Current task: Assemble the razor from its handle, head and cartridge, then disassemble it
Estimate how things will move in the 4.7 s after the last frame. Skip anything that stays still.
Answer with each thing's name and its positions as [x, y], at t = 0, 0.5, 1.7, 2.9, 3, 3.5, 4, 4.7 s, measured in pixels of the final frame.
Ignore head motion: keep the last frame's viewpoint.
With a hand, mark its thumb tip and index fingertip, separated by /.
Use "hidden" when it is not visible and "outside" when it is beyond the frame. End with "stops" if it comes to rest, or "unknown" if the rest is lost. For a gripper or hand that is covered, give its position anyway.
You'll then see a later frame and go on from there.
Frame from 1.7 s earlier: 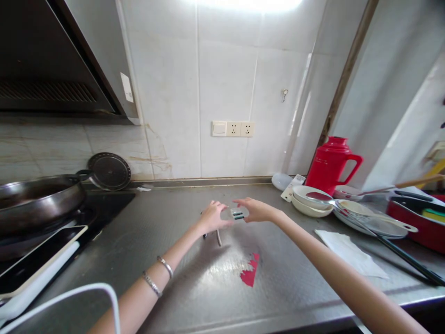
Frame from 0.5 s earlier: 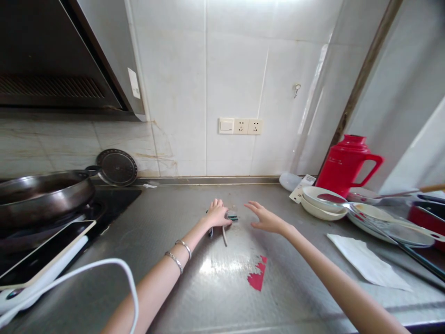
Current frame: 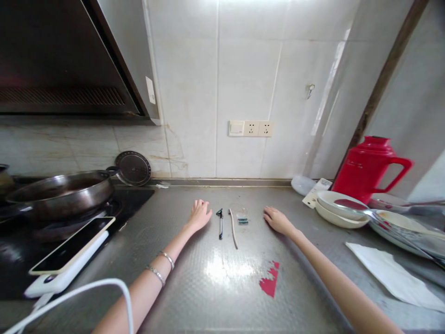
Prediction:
black and silver razor handle: [221, 225] [221, 225] [223, 224] [216, 212] [216, 213] [216, 213] [213, 212] [216, 209]
dark razor cartridge head: [219, 212] [219, 212] [221, 211] [217, 202] [217, 202] [258, 202] stops
left hand: [211, 210]/[209, 206] [200, 215]/[199, 210] [224, 220]/[219, 221] [218, 204]/[217, 213] [218, 204]/[217, 214] [218, 204]/[217, 214] [215, 204]/[218, 205] [223, 205]/[221, 204]
right hand: [266, 215]/[263, 210] [265, 216]/[262, 212] [266, 216]/[263, 211] [266, 216]/[263, 212] [266, 216]/[263, 212] [266, 216]/[263, 211] [266, 215]/[261, 210] [233, 225]/[231, 224]

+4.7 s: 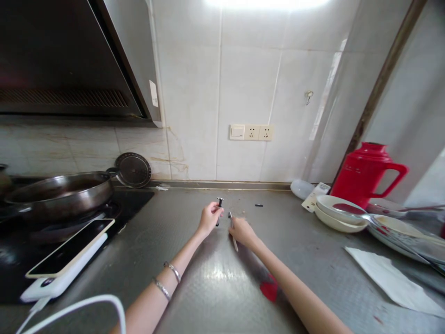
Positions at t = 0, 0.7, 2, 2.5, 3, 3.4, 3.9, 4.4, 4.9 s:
white toothbrush: [233, 231] [236, 206] [241, 204] [238, 205] [244, 203] [246, 203] [244, 203] [239, 206] [244, 204]
left hand: [224, 208]/[222, 207] [224, 212]/[222, 211] [227, 213]/[223, 211] [227, 212]/[223, 211] [229, 214]/[224, 212] stops
right hand: [234, 229]/[232, 227] [243, 209]/[235, 205] [245, 208]/[239, 204] stops

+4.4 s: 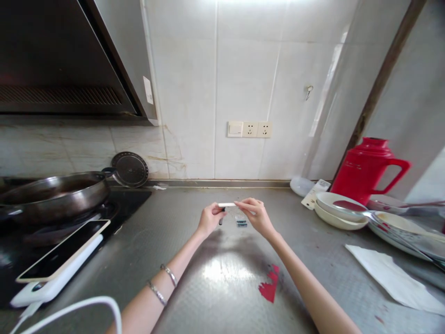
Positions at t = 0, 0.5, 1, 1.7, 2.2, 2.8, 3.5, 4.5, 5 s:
white toothbrush: [236, 205] [241, 203] [239, 202] [240, 203] [246, 200] [238, 208] [231, 222] [228, 225] [248, 194]
left hand: [227, 214]/[222, 212] [228, 214]/[223, 212] [227, 212]/[222, 211] [226, 212]/[221, 211] [225, 208]/[220, 207] [217, 209]/[221, 212] [218, 210]/[221, 213] [222, 213]/[224, 216] [219, 207]/[223, 208]
right hand: [242, 208]/[236, 203] [245, 207]/[238, 202] [244, 207]/[238, 201] [244, 207]/[239, 202] [248, 206]/[244, 200] [237, 211]/[233, 202] [231, 225]/[229, 213] [225, 226]/[227, 215] [251, 190]/[245, 207]

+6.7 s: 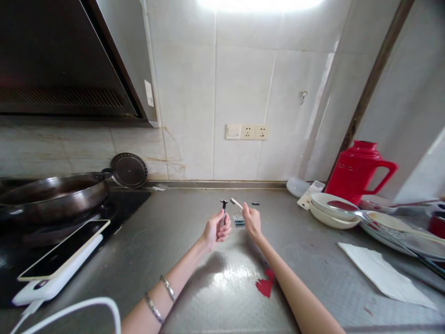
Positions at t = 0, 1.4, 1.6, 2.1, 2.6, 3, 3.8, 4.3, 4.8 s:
black and silver razor handle: [223, 214] [222, 210] [222, 211] [221, 211] [215, 215] [215, 219] [219, 219] [217, 216] [223, 218]
white toothbrush: [243, 209] [227, 226] [230, 224] [227, 226] [242, 200] [235, 215] [240, 215] [242, 209] [240, 213]
left hand: [225, 209]/[226, 222] [226, 211]/[223, 222] [225, 210]/[223, 221] [225, 209]/[223, 220] [224, 213]/[212, 225] [224, 215]/[213, 226] [226, 216]/[215, 227] [223, 210]/[221, 220] [226, 214]/[226, 224]
right hand: [244, 203]/[247, 218] [226, 222]/[224, 233] [227, 221]/[226, 236] [225, 224]/[224, 236] [243, 196]/[245, 212] [237, 207]/[244, 222] [242, 207]/[247, 223] [243, 206]/[244, 219] [239, 212]/[246, 223]

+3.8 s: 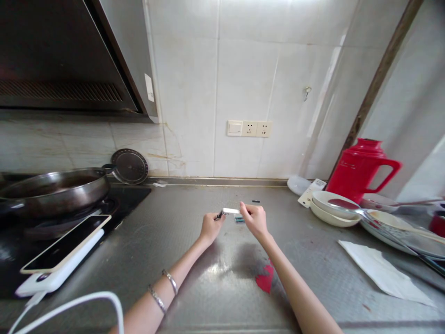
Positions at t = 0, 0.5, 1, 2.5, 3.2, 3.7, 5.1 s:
white toothbrush: [241, 212] [242, 206] [240, 210] [238, 208] [245, 203] [238, 203] [235, 198]
left hand: [226, 213]/[215, 224] [224, 207]/[221, 217] [226, 211]/[226, 220] [228, 211]/[227, 221] [223, 207]/[222, 216] [220, 205]/[219, 214] [216, 204]/[221, 209]
right hand: [242, 204]/[248, 220] [244, 204]/[244, 216] [239, 209]/[246, 220] [238, 209]/[242, 218] [246, 204]/[245, 213] [238, 205]/[234, 204] [236, 204]/[234, 193]

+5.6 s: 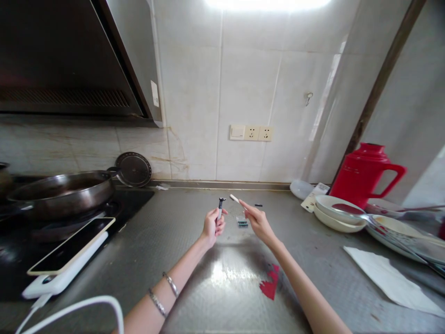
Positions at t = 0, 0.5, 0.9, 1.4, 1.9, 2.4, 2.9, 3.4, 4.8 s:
white toothbrush: [243, 206] [239, 206] [245, 207] [236, 234] stops
blue razor cartridge: [243, 223] [243, 223] [243, 223] [243, 223] [243, 223] [243, 223] [242, 222] [242, 220] [226, 200]
left hand: [222, 208]/[226, 214] [223, 208]/[228, 216] [215, 202]/[219, 210] [218, 205]/[223, 212] [219, 206]/[223, 213] [220, 208]/[224, 216] [220, 208]/[223, 216] [220, 209]/[223, 216] [232, 218]/[230, 216]
right hand: [246, 213]/[238, 203] [244, 213]/[237, 203] [244, 212]/[239, 210] [235, 227]/[237, 229] [231, 227]/[236, 231] [244, 215]/[243, 216] [245, 222]/[242, 222] [245, 220]/[243, 223] [233, 201]/[226, 200]

